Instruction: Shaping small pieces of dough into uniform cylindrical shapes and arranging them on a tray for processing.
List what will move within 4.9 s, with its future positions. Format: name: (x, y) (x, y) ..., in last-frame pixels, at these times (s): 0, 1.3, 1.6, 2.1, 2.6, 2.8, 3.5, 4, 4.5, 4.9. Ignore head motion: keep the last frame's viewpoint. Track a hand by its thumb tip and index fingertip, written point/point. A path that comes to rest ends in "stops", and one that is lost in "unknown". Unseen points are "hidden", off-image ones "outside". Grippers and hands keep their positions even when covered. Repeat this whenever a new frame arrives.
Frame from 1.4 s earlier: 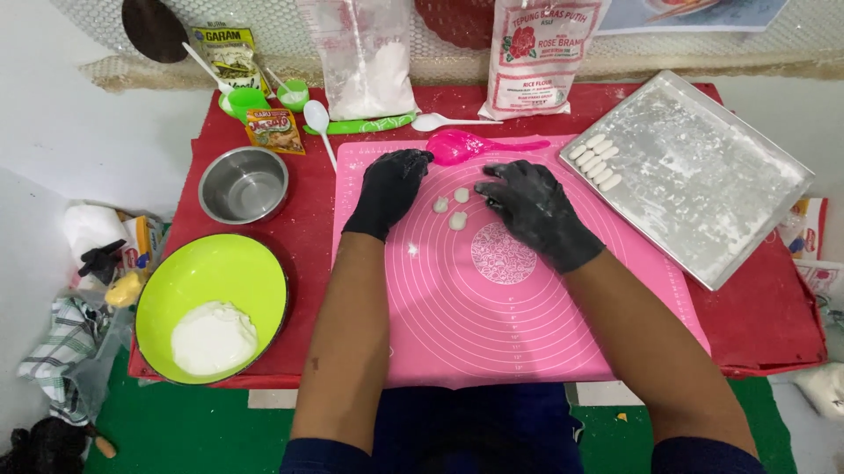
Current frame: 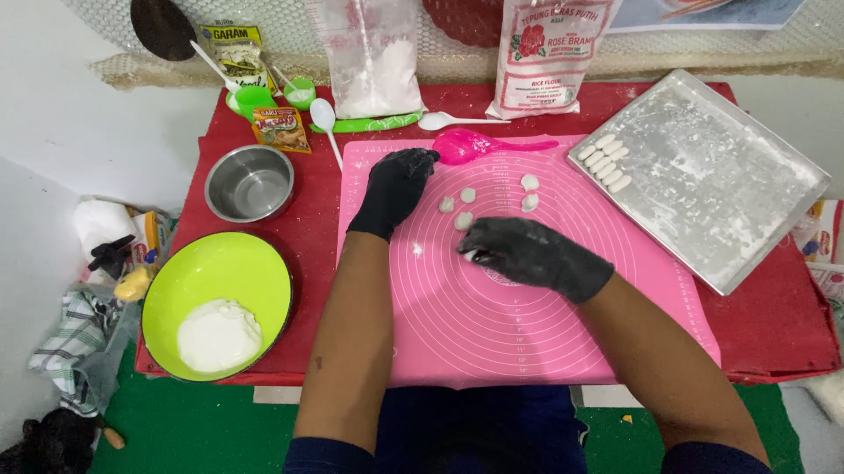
small white dough piece: (470, 255) (430, 258) hidden hidden hidden hidden hidden (435, 261) hidden hidden
right hand: (470, 261)/(465, 252) (435, 261)/(426, 245) (438, 259)/(421, 243) (436, 258)/(423, 250) (431, 272)/(427, 266) (428, 279)/(430, 269) (437, 254)/(432, 246) (436, 262)/(436, 254) (440, 263)/(429, 255) (438, 266)/(438, 253)

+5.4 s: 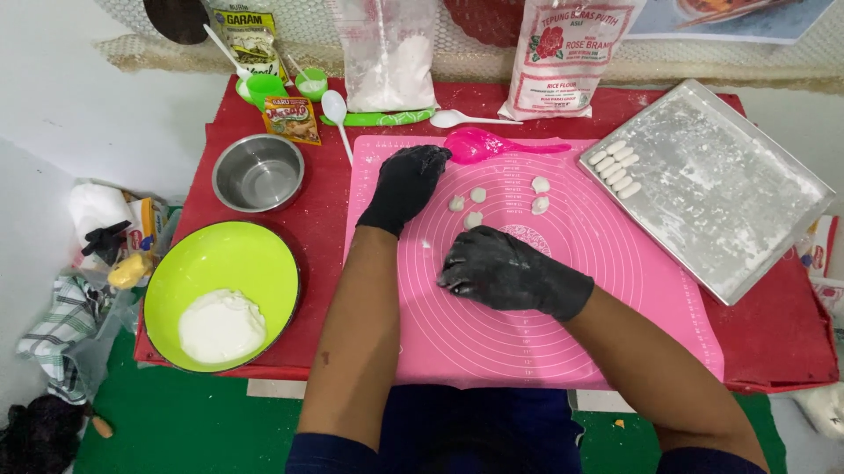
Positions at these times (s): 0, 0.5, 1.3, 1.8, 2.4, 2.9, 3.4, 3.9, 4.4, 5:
small white dough piece: hidden (465, 285) (533, 298) (529, 272) (525, 239) (523, 236) (523, 243) (513, 260) (516, 270) (520, 281)
right hand: (450, 294)/(448, 285) (459, 291)/(463, 282) (526, 317)/(528, 284) (524, 268)/(540, 260) (510, 252)/(523, 241) (517, 243)/(516, 236) (510, 250)/(513, 244) (560, 258)/(550, 225) (484, 289)/(501, 220) (522, 354)/(532, 279)

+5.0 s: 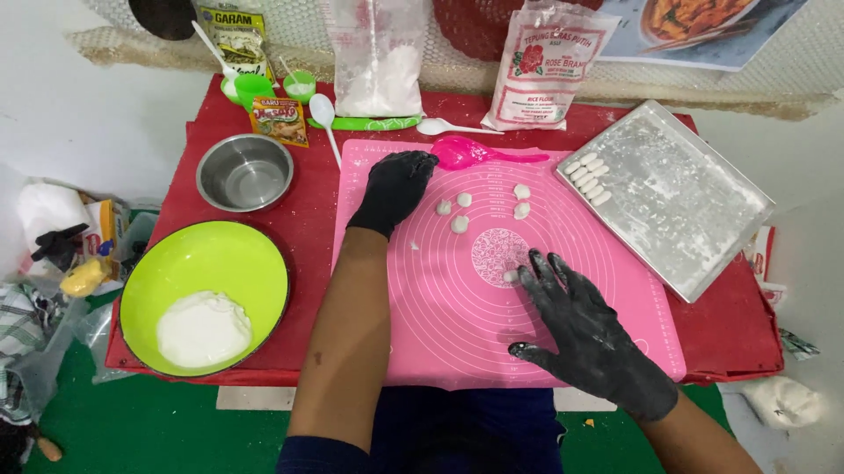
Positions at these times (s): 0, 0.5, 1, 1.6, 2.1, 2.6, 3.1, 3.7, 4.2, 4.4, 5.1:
small white dough piece: (510, 276) (489, 242) (515, 279) (487, 245) (515, 279) (494, 252) (509, 278) (490, 254) (510, 287) hidden hidden
right hand: (510, 348)/(522, 274) (468, 270)/(479, 197) (520, 369)/(518, 286) (472, 282)/(483, 210) (511, 357)/(512, 283) (478, 288)/(487, 213) (514, 360)/(520, 280) (482, 296)/(481, 225) (525, 302)/(507, 278) (540, 272)/(531, 240) (633, 161)/(640, 158)

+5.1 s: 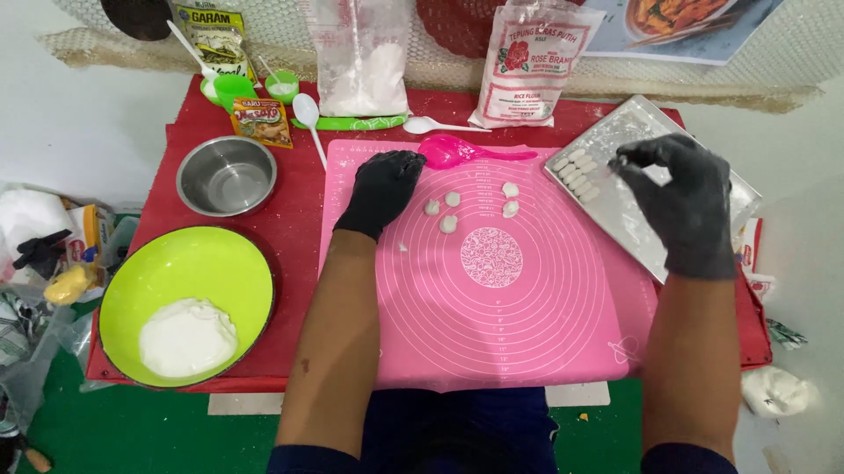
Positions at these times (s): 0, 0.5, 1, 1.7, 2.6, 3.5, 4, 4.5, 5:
small white dough piece: (448, 224) (448, 224) (448, 224) (448, 224) (448, 224) (448, 224) (448, 224) (444, 234) (459, 254)
right hand: (617, 160)/(625, 156) (610, 168)/(610, 157) (606, 168)/(605, 160) (614, 163)/(614, 158) (606, 176)/(606, 166) (613, 169)/(617, 156) (464, 244)/(451, 223) (449, 249)/(440, 235) (455, 258)/(447, 247)

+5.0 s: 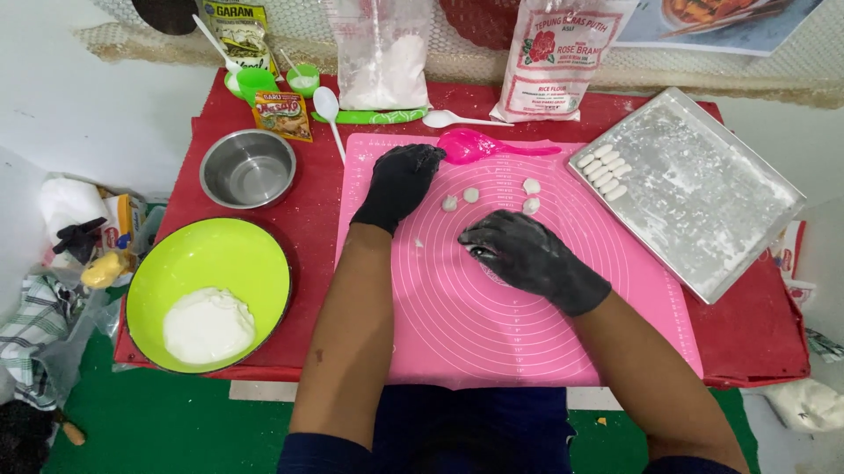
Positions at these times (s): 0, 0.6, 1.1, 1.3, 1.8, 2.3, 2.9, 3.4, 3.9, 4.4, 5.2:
small white dough piece: (476, 250) (467, 247) (467, 238) (467, 272) (470, 257) (478, 263) (489, 271) (491, 272) (497, 267) (494, 282) (503, 232)
right hand: (471, 254)/(463, 243) (467, 246)/(464, 239) (475, 244)/(466, 232) (463, 266)/(458, 253) (470, 265)/(458, 252) (483, 229)/(473, 212) (471, 287)/(466, 276) (483, 282)/(477, 271) (485, 282)/(480, 258) (485, 298)/(482, 281) (497, 234)/(488, 221)

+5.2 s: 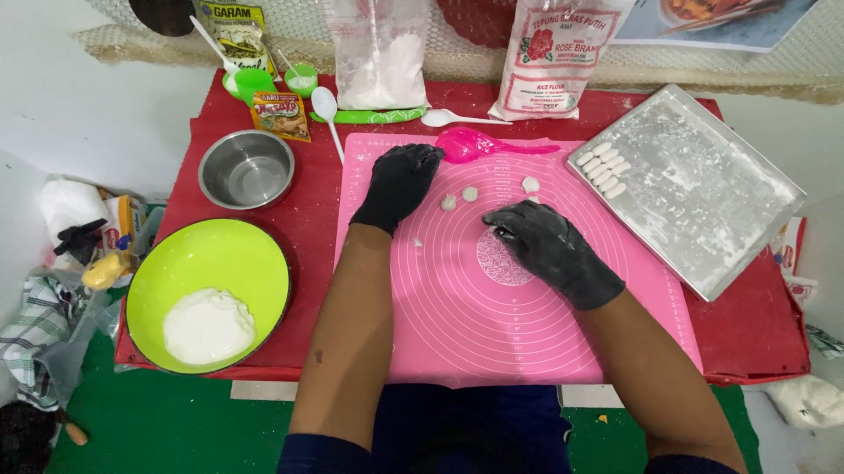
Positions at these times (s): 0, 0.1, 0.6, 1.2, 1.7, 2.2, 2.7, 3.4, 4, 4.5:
small white dough piece: (502, 232) (500, 230) (493, 244) (485, 263) (491, 256) (488, 253) (485, 258) hidden hidden (502, 251)
left hand: (439, 161)/(434, 148) (440, 160)/(434, 146) (441, 164)/(435, 150) (439, 164)/(434, 148) (438, 164)/(436, 145) (434, 122)/(444, 105) (433, 170)/(456, 181) (487, 233)/(500, 216) (496, 240)/(499, 225) (497, 256)/(496, 238)
right hand: (496, 235)/(486, 222) (495, 230)/(485, 217) (490, 257)/(480, 250) (476, 277)/(478, 254) (482, 259)/(473, 244) (475, 257)/(473, 249) (478, 259)/(476, 244) (487, 255)/(486, 236) (491, 251)/(490, 232) (494, 257)/(492, 238)

